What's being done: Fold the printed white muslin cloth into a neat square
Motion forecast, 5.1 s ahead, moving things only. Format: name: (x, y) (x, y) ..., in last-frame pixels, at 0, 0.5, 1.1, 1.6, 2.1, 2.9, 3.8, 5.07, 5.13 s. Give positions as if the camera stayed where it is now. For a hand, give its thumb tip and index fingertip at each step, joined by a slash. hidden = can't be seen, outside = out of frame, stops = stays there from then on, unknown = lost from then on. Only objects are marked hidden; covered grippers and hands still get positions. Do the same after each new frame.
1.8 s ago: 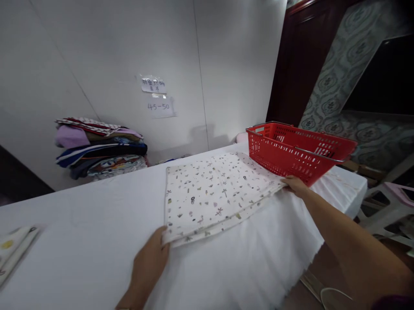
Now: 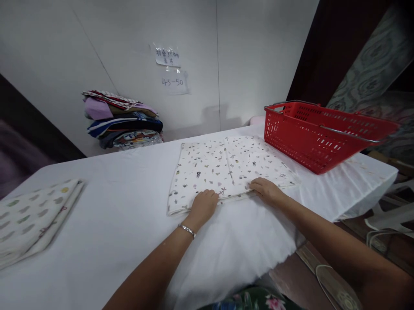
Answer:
left hand: (216, 198)/(216, 201) (220, 204)/(220, 200) (221, 202)/(219, 201) (221, 199)/(222, 198) (227, 198)/(225, 200) (227, 200)/(226, 201) (221, 198)/(224, 200) (197, 209)/(205, 206) (192, 210)/(199, 207)
right hand: (254, 188)/(247, 189) (257, 195)/(248, 193) (255, 194)/(248, 192) (254, 196)/(247, 193) (253, 192)/(250, 193) (256, 193)/(248, 191) (251, 192)/(247, 191) (261, 196)/(252, 193) (261, 196)/(252, 193)

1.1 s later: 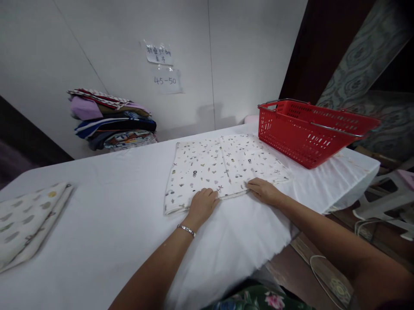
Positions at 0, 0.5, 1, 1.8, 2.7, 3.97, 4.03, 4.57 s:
left hand: (218, 199)/(216, 198) (219, 196)/(219, 196) (224, 195)/(223, 197) (224, 197)/(223, 198) (218, 195)/(221, 197) (195, 208)/(202, 204) (189, 208)/(196, 205) (154, 211)/(158, 206)

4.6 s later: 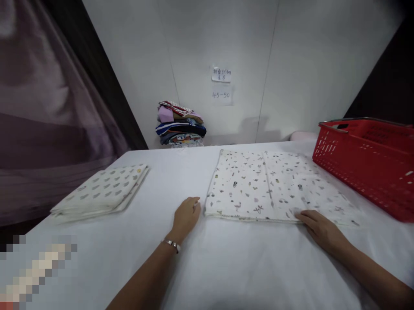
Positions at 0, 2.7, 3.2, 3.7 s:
white muslin cloth with small mixed prints: (268, 183) (217, 144) (219, 182) (219, 192)
right hand: (308, 223)/(295, 216) (291, 140)/(284, 140) (293, 201)/(285, 200) (302, 227)/(287, 219)

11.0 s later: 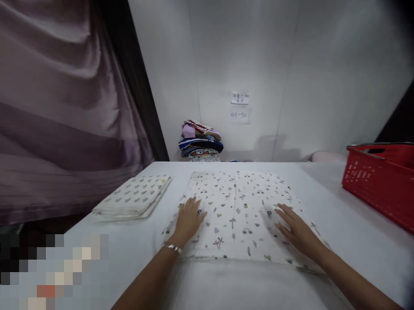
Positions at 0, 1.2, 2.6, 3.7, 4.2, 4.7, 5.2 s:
left hand: (202, 213)/(198, 202) (204, 187)/(197, 182) (206, 178)/(198, 175) (181, 214)/(179, 206) (177, 228)/(167, 222) (173, 226)/(163, 221) (243, 257)/(244, 254)
right hand: (279, 224)/(275, 209) (272, 195)/(272, 189) (251, 175)/(254, 171) (309, 240)/(306, 227) (322, 248)/(324, 230) (326, 248)/(326, 234) (277, 259)/(272, 256)

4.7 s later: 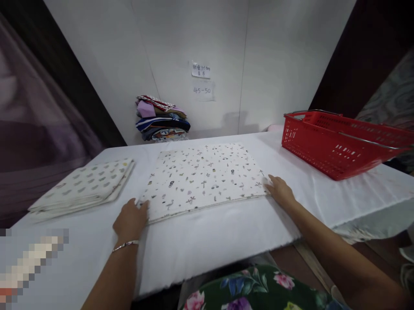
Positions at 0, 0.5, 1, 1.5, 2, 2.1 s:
left hand: (145, 200)/(133, 200) (213, 205)/(214, 203) (207, 200)/(212, 200) (216, 200)/(218, 203) (218, 199)/(220, 200) (218, 200)/(220, 200)
right hand: (267, 184)/(268, 176) (237, 198)/(233, 198) (238, 195)/(234, 196) (239, 196)/(235, 198) (235, 198)/(232, 198) (235, 197)/(232, 199)

